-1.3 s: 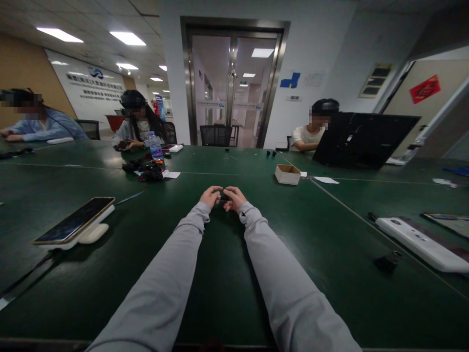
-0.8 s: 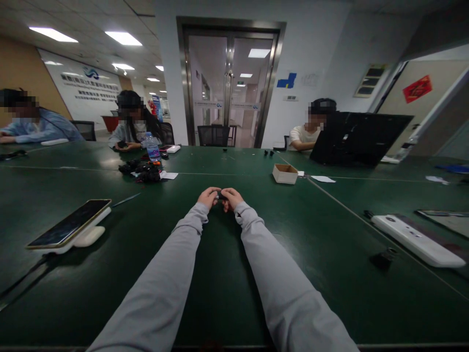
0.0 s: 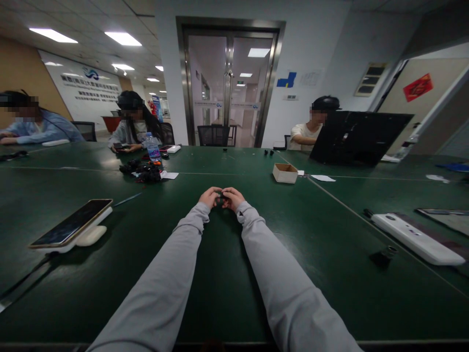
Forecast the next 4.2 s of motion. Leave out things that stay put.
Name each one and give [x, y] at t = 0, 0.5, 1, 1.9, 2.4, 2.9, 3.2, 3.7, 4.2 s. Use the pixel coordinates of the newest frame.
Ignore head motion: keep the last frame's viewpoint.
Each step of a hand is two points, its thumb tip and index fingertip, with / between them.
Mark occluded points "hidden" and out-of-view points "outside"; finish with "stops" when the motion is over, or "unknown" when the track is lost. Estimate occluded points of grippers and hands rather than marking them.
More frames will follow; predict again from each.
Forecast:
black binder clip: [221, 198] [221, 197] [220, 195] hidden hidden hidden [58, 268] stops
black binder clip: [383, 255] [383, 255] [383, 255] [383, 255] [367, 247] [257, 206] [228, 192] [221, 195] [223, 195]
right hand: [222, 192]/[223, 191] [222, 193]/[224, 191] [216, 203]/[221, 199] unknown

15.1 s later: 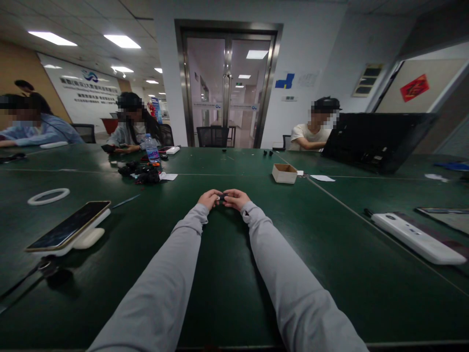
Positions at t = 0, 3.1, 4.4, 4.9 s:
black binder clip: [54, 272] [211, 196] [222, 195] [221, 193]
black binder clip: [222, 198] [381, 258] stops
right hand: [223, 198]/[225, 193] [380, 222]/[397, 197] [224, 190]/[225, 186] [224, 189]/[224, 186]

